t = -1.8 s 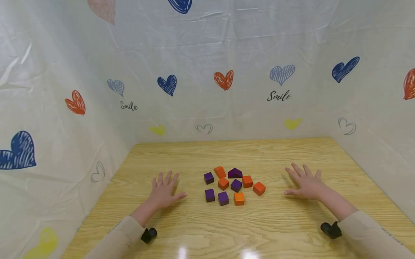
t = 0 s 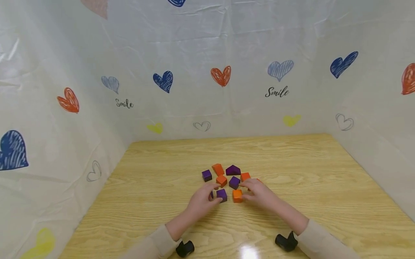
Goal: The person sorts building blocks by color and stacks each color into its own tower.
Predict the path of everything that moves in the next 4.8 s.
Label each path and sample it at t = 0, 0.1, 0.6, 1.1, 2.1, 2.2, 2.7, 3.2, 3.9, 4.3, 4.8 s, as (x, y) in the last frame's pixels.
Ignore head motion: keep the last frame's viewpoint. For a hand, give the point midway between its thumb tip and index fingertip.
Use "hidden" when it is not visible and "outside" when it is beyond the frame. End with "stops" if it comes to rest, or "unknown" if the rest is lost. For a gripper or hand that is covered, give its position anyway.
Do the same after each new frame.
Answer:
orange cube: (258, 184) (258, 184) (258, 184) (258, 184) (257, 185) (257, 185) (255, 190) (248, 195) (244, 197) stops
left hand: (220, 194) (223, 195) (232, 198) stops
right hand: (239, 193) (238, 195) (237, 198) (236, 202) (258, 185) (258, 186) (256, 191) (249, 197) (244, 199) stops

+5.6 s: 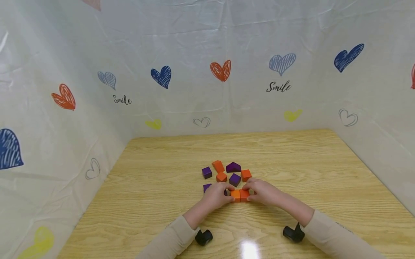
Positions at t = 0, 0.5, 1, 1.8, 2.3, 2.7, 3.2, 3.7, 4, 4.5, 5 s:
orange cube: (246, 175) (246, 175) (246, 176) (246, 176) (247, 177) (247, 182) (245, 190) stops
right hand: (244, 197) (248, 177) (246, 175) (246, 176) (247, 177) (248, 182) (246, 191) (245, 192) (245, 192) (247, 191) (245, 197)

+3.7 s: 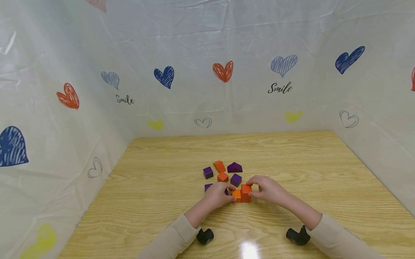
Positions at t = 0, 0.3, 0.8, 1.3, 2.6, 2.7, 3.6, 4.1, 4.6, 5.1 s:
orange cube: (222, 177) (222, 177) (222, 177) (222, 177) (222, 177) (222, 177) (224, 176) (223, 176) (225, 177) (233, 186)
left hand: (235, 197) (235, 197) (235, 197) (235, 196) (229, 183) (228, 181) (222, 181) (221, 180) (224, 179) (232, 188)

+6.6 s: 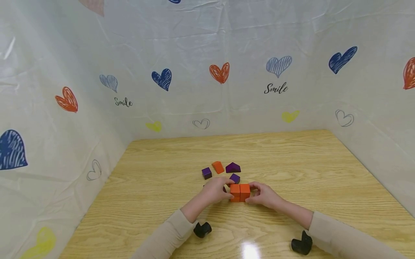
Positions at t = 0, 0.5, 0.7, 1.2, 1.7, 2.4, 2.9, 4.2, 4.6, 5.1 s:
left hand: (233, 192) (233, 192) (233, 192) (233, 193) (223, 184) (209, 165) (216, 166) (215, 165) (213, 161) (220, 161)

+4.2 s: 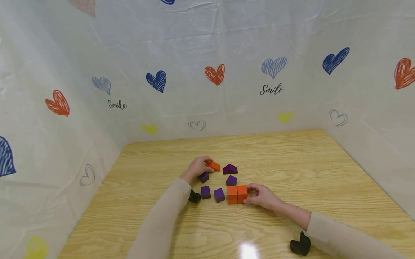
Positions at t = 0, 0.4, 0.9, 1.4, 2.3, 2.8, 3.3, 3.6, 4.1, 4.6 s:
orange triangular block: (214, 165) (212, 161) (218, 161) (229, 173) (237, 185) stops
left hand: (212, 167) (210, 162) (216, 163) (229, 174) (238, 187) (238, 189) (238, 189) (238, 189) (238, 189) (221, 172)

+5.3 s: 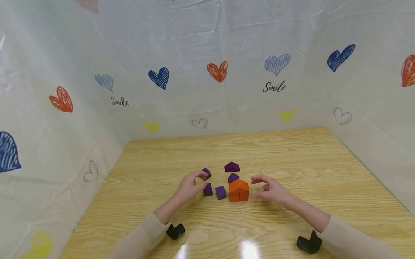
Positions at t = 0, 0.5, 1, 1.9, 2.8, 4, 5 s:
purple cube: (207, 190) (207, 190) (207, 190) (203, 197) (205, 206) stops
left hand: (205, 181) (203, 186) (203, 190) (201, 201) (202, 210) (203, 203) (220, 190)
right hand: (252, 188) (239, 185) (208, 194) (204, 195) (206, 210) stops

